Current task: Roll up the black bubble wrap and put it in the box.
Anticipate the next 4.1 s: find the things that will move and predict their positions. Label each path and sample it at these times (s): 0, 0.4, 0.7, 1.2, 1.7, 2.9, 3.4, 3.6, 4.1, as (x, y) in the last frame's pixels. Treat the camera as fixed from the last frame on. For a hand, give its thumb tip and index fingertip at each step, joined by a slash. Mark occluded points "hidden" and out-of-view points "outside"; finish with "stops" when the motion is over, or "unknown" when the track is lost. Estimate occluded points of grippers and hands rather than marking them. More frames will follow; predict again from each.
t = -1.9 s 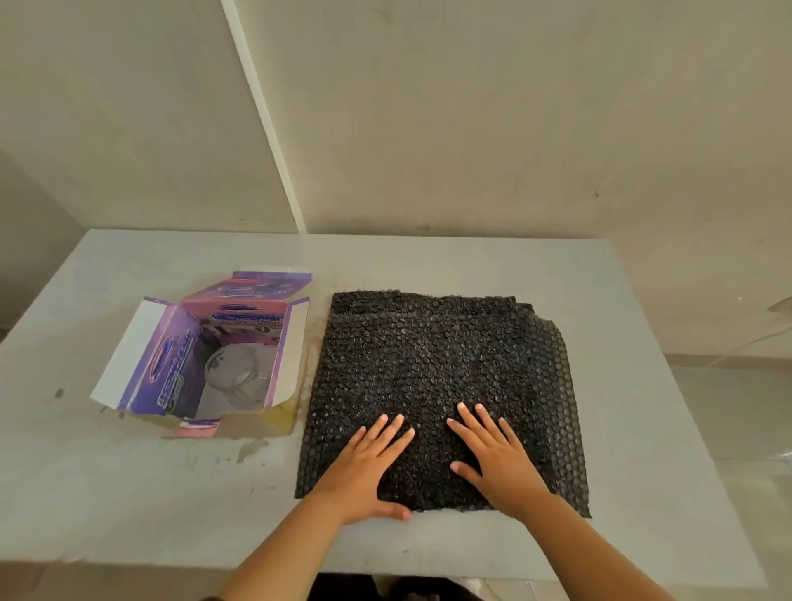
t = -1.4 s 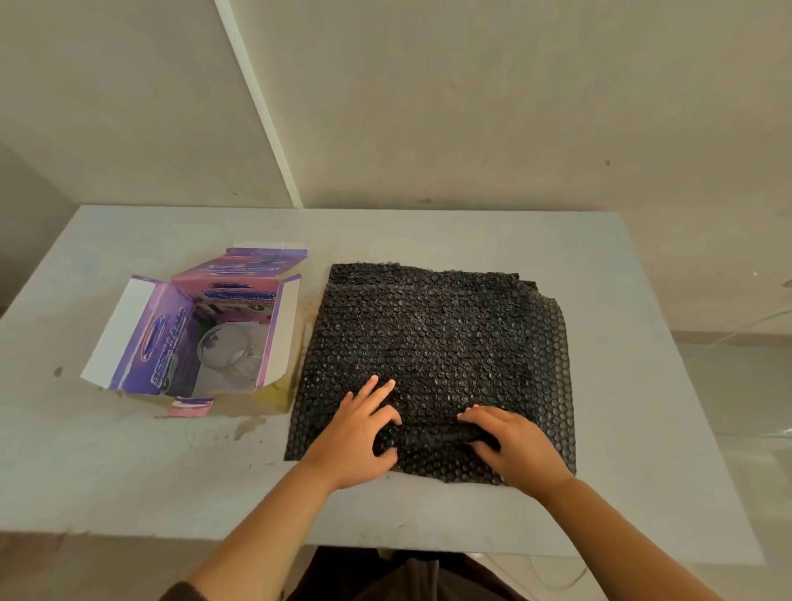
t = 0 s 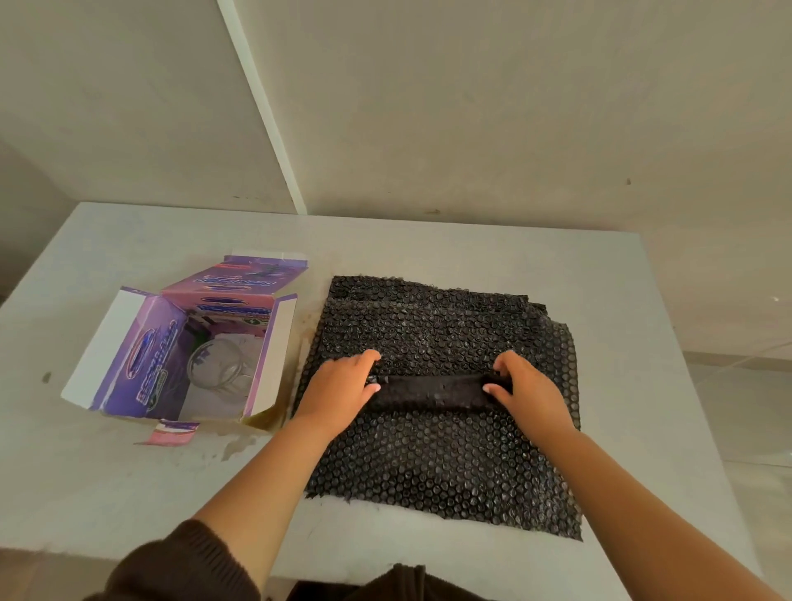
black bubble wrap sheet: (433, 372) (428, 372) (428, 361) (433, 350) (432, 332) (434, 295) (408, 184) (382, 184) (173, 228)
left hand: (376, 381)/(377, 352) (373, 407)/(378, 378) (367, 361)/(368, 337) (382, 361)/(384, 344) (374, 319)/(364, 299) (420, 296)/(425, 278) (391, 169)/(397, 154) (379, 149)/(397, 113) (133, 139)/(134, 96)
right hand: (487, 384)/(495, 373) (481, 417)/(484, 387) (492, 372)/(485, 362) (486, 368)/(495, 352) (498, 326)/(500, 322) (453, 309)/(452, 292) (435, 197)/(424, 162) (407, 169)/(404, 133) (181, 219)/(135, 149)

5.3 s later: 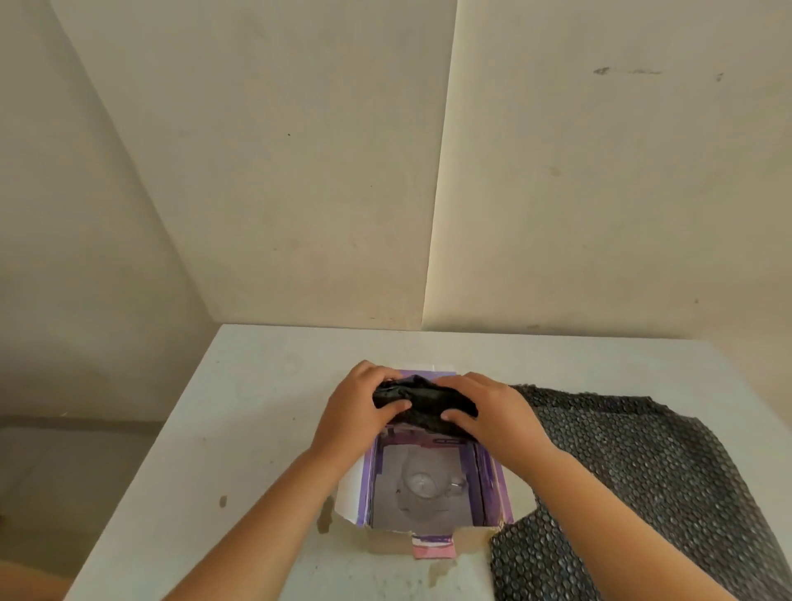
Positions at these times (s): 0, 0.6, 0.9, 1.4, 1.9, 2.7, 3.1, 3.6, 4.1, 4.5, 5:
black bubble wrap sheet: (424, 404) (429, 430) (433, 432) (426, 439) (425, 430) (426, 440) (423, 440) (427, 441) (408, 443) stops
black bubble wrap sheet: (637, 502) (637, 502) (637, 502) (637, 502) (637, 502) (637, 502) (637, 502) (637, 502) (637, 502) (616, 506) (615, 506)
left hand: (409, 400)/(403, 375) (396, 454)/(421, 412) (408, 432)/(421, 402) (400, 448)/(421, 426) (397, 434)/(416, 415) (410, 460)/(405, 450) (421, 474)/(417, 429) (418, 439)/(422, 438) (535, 429)/(543, 422) outside/(666, 576) (650, 599)/(648, 575)
right hand: (440, 410)/(433, 377) (452, 437)/(445, 421) (455, 434)/(438, 408) (447, 434)/(431, 407) (471, 433)/(437, 405) (443, 455)/(446, 446) (434, 457)/(453, 462) (443, 453)/(440, 452) (570, 435)/(559, 419) (700, 587)/(680, 558) outside/(693, 594)

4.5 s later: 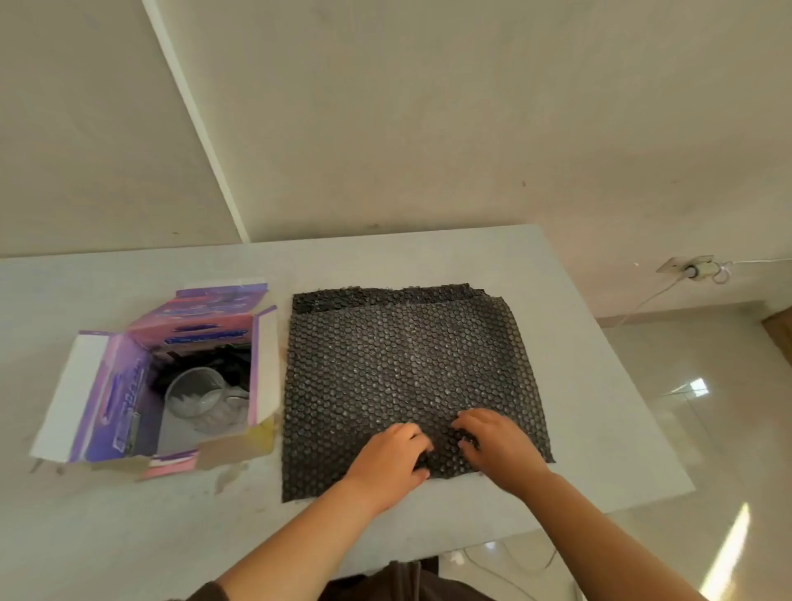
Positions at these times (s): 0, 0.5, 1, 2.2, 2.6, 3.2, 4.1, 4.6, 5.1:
black bubble wrap sheet: (411, 387) (412, 386) (410, 370) (410, 357) (411, 362) (408, 348) (403, 340) (403, 331) (401, 327)
left hand: (429, 465)/(432, 438) (416, 459)/(422, 440) (380, 405)/(375, 392) (360, 366)/(350, 359) (382, 392)/(373, 366) (364, 349)/(354, 324) (356, 332)/(352, 314) (370, 332)/(371, 310) (363, 323)/(371, 299)
right hand: (460, 441)/(452, 421) (479, 484)/(463, 446) (483, 386)/(479, 374) (475, 352)/(482, 357) (471, 377)/(475, 360) (467, 336)/(472, 332) (465, 317)/(468, 311) (453, 331)/(453, 311) (465, 338)/(455, 316)

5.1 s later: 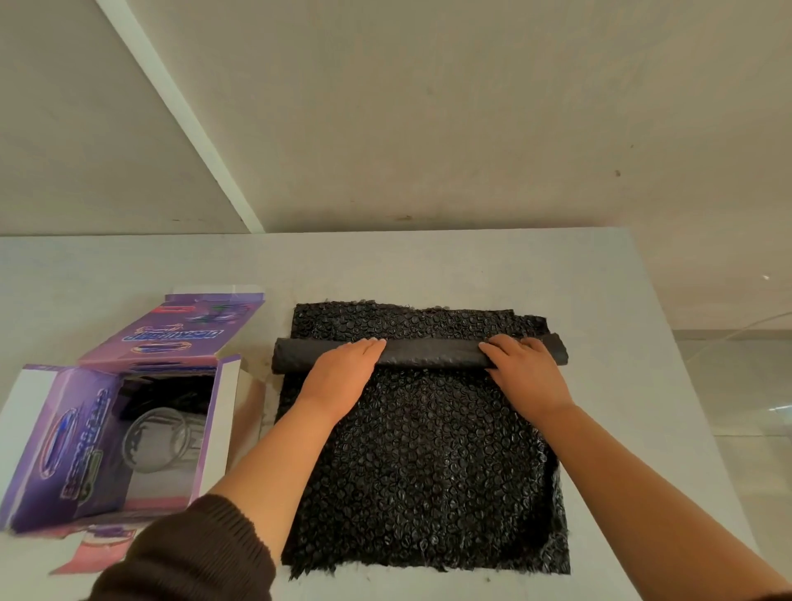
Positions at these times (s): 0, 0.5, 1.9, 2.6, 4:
black bubble wrap sheet: (423, 353) (424, 355) (418, 427) (138, 455) (80, 490)
left hand: (368, 358)/(383, 326) (406, 376)/(407, 335) (395, 304)/(398, 261) outside (76, 436)/(106, 413)
right hand: (499, 385)/(490, 356) (453, 377)/(453, 342) (422, 382)/(383, 346) (239, 475)/(202, 438) (118, 491)/(98, 486)

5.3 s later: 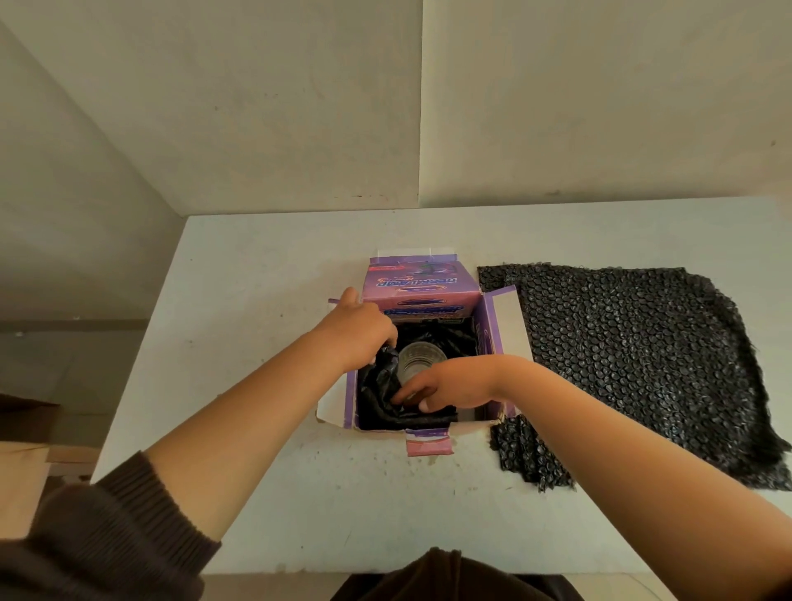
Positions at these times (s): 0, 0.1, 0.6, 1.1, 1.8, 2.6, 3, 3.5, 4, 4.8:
left hand: (367, 349)/(390, 336) (368, 349)/(385, 337) (389, 405)/(378, 363) (372, 393)/(391, 343) (399, 400)/(387, 338) (366, 344)/(350, 316) (366, 342)/(349, 316) (364, 318)/(357, 296) (674, 441)/(685, 415) (675, 437)/(638, 405)
right hand: (421, 405)/(392, 397) (426, 408)/(394, 393) (435, 404)/(403, 390) (445, 393)/(419, 413) (419, 414)/(383, 349) (407, 419)/(366, 391) (408, 425)/(366, 402) (451, 307)/(437, 294) (674, 409)/(662, 389) (695, 487)/(689, 433)

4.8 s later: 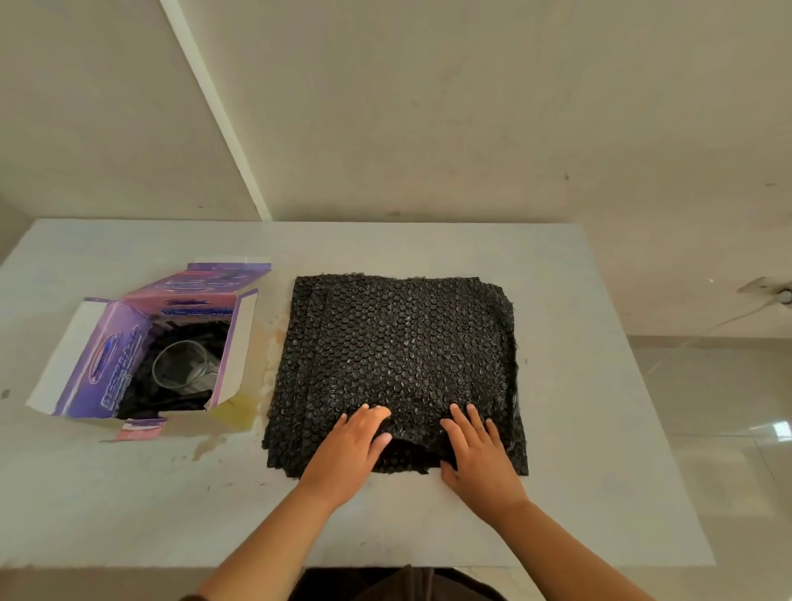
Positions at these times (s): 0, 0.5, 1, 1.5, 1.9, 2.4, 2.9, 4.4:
black bubble wrap sheet: (406, 366) (406, 365) (408, 365) (411, 369) (412, 372) (415, 369) (411, 358) (407, 337)
left hand: (391, 433)/(389, 406) (354, 441)/(381, 414) (363, 415)/(354, 414) (337, 402)/(329, 400) (328, 429)/(343, 412) (348, 395)/(352, 374) (343, 385)/(349, 370) (373, 357)/(360, 335)
right hand: (442, 486)/(445, 435) (460, 443)/(452, 431) (477, 417)/(464, 410) (494, 403)/(496, 405) (511, 441)/(494, 421) (491, 409)/(488, 410) (478, 365)/(489, 358) (460, 356)/(467, 332)

